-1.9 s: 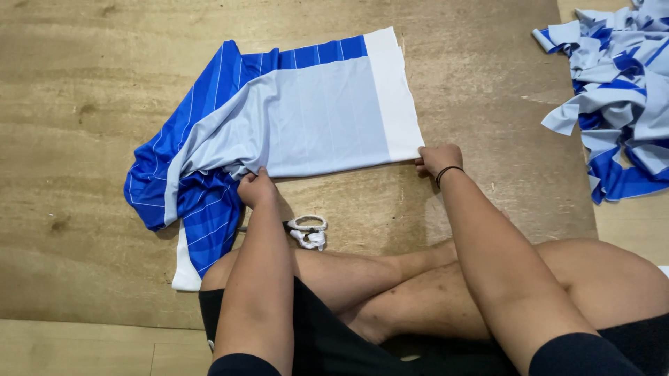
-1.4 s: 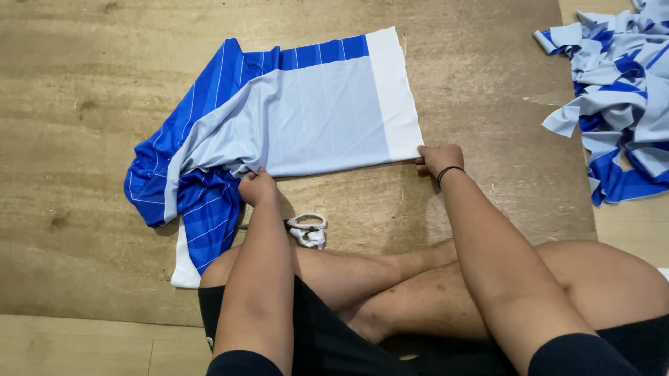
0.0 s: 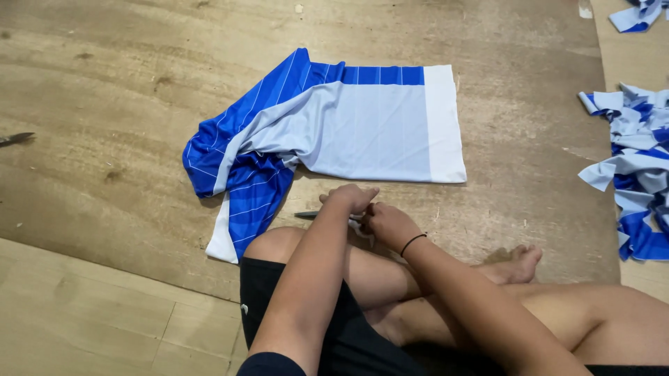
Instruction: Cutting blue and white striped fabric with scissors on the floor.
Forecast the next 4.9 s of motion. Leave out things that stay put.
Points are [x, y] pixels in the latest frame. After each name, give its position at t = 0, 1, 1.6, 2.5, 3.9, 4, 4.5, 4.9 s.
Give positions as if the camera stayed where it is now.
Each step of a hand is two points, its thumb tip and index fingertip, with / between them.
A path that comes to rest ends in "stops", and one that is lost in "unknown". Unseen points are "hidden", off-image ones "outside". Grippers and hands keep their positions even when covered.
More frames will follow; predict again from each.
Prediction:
white-handled scissors: [353, 219] [422, 233] [416, 220] [415, 202] [417, 150] [417, 152] [416, 133] [414, 126]
left hand: [378, 190]/[357, 197] [396, 161]/[390, 148] [393, 168]/[382, 145] [400, 172]/[384, 139] [403, 174]/[386, 144] stops
right hand: [365, 230]/[366, 227] [416, 247]/[424, 260] [396, 207]/[404, 227] [395, 193]/[407, 213] [394, 147]/[408, 163] [392, 147]/[407, 162] [392, 128]/[406, 144] [392, 119]/[404, 133]

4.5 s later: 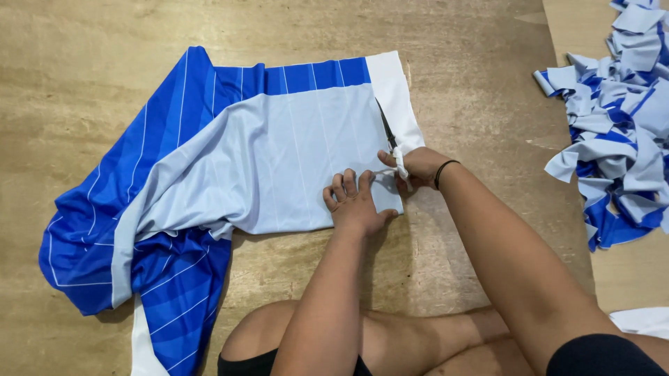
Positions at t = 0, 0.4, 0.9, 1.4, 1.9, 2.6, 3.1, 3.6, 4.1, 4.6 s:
white-handled scissors: [395, 147] [391, 136] [386, 123] [383, 111] [378, 84] [477, 159] [433, 257] [393, 266] [390, 265] [389, 255]
white fabric strip: hidden hidden hidden hidden [397, 83] [477, 145] [494, 195] stops
left hand: [396, 216]/[367, 175] [396, 218]/[364, 175] [397, 214]/[368, 174] [398, 218]/[370, 177] [397, 219]/[370, 178] [394, 211]/[369, 174] [387, 192]/[370, 170] [364, 221]/[348, 180] [366, 222]/[346, 176] [368, 222]/[346, 174]
right hand: [376, 158]/[394, 174] [374, 145]/[390, 160] [366, 135]/[388, 149] [361, 122]/[388, 139] [354, 99]/[381, 118] [451, 171]/[486, 181] [422, 266]/[436, 291] [376, 278]/[393, 302] [371, 279]/[395, 299] [369, 269]/[386, 286]

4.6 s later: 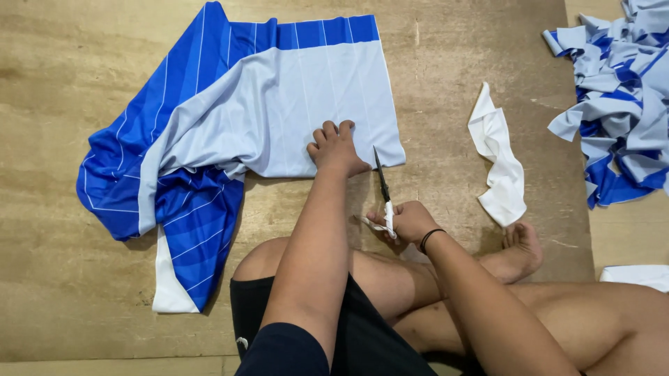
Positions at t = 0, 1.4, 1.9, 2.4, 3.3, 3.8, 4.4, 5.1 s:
white-handled scissors: [387, 200] [373, 148] [370, 133] [363, 106] [355, 80] [353, 71] [350, 51] [393, 68]
light blue fabric strip with dark blue end: hidden hidden hidden hidden hidden hidden [366, 49] [407, 63]
left hand: [368, 170]/[348, 124] [360, 161]/[347, 123] [365, 169]/[347, 122] [355, 169]/[345, 125] [349, 174]/[344, 129] [351, 174]/[344, 128] [352, 175]/[345, 130] [355, 178]/[349, 126]
right hand: [367, 212]/[383, 230] [356, 154]/[373, 180] [352, 145]/[373, 164] [349, 114]/[367, 139] [336, 90]/[355, 111] [334, 82]/[358, 103] [329, 62]/[352, 83] [376, 74]/[388, 88]

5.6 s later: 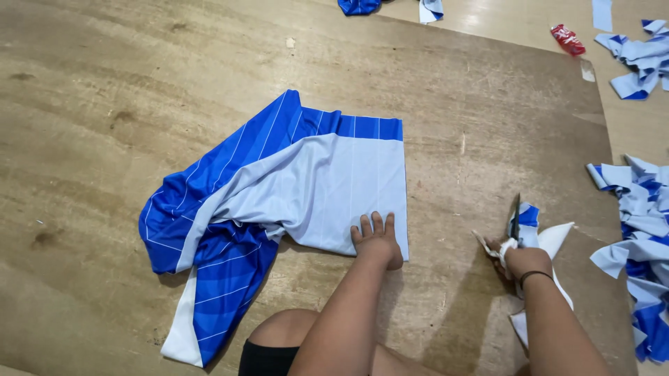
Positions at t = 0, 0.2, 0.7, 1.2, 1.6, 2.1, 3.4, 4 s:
blue and white striped fabric: [286, 201] [286, 201] [286, 201] [286, 204] [286, 204] [322, 149] [335, 188] [338, 191]
white-handled scissors: [513, 237] [508, 250] [480, 235] [503, 249] stops
light blue fabric strip with dark blue end: [528, 236] [527, 243] [530, 254] stops
left hand: [386, 256]/[387, 213] [388, 259]/[388, 212] [397, 258]/[386, 211] [390, 240]/[377, 209] [373, 228]/[384, 242] [342, 87]/[350, 84] [295, 206]/[271, 232] [339, 178]/[293, 194]
right hand: [484, 240]/[494, 259] [494, 260]/[513, 275] [483, 256]/[485, 260] [392, 258]/[409, 268] [413, 242]/[406, 240] [540, 104]/[530, 79] [469, 247]/[471, 251] [447, 216]/[462, 206]

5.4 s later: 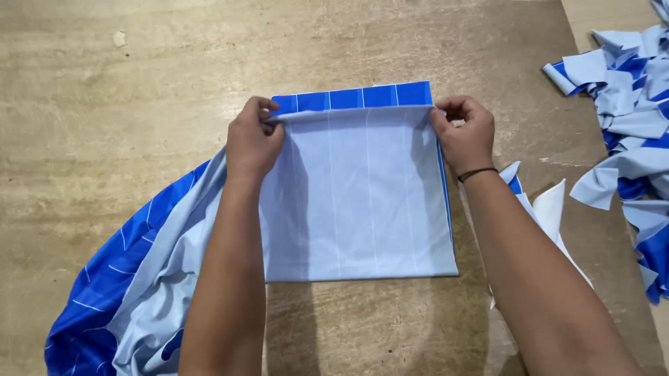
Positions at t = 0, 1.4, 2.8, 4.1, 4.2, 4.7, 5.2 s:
blue and white striped fabric: [282, 214] [287, 196] [298, 216] stops
light blue fabric strip with dark blue end: [539, 224] [539, 224] [539, 224] [539, 224] [539, 224] [541, 191] outside
left hand: [281, 125]/[276, 112] [322, 109]/[294, 66] [390, 262]/[378, 234] [424, 282]/[421, 243] stops
right hand: [433, 111]/[438, 108] [428, 69]/[454, 21] [434, 271]/[466, 228] [444, 259]/[475, 223] [487, 218]/[496, 205] [549, 192]/[553, 190] outside

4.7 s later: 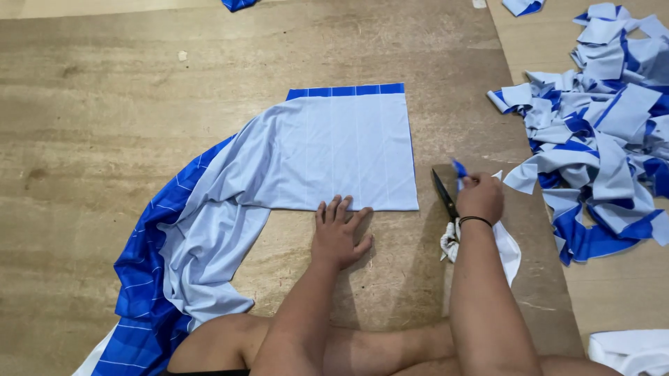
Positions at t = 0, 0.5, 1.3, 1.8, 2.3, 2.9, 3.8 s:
white-handled scissors: [452, 213] [452, 213] [458, 210] [452, 216] [409, 249] [400, 252] [394, 252]
light blue fabric strip with dark blue end: [463, 178] [667, 142] hidden hidden hidden hidden hidden
right hand: [468, 178]/[471, 177] [636, 142]/[660, 142] [448, 237]/[451, 228] [438, 240]/[459, 234] [397, 273]/[421, 270] [392, 267]/[401, 283] [379, 258]/[396, 285]

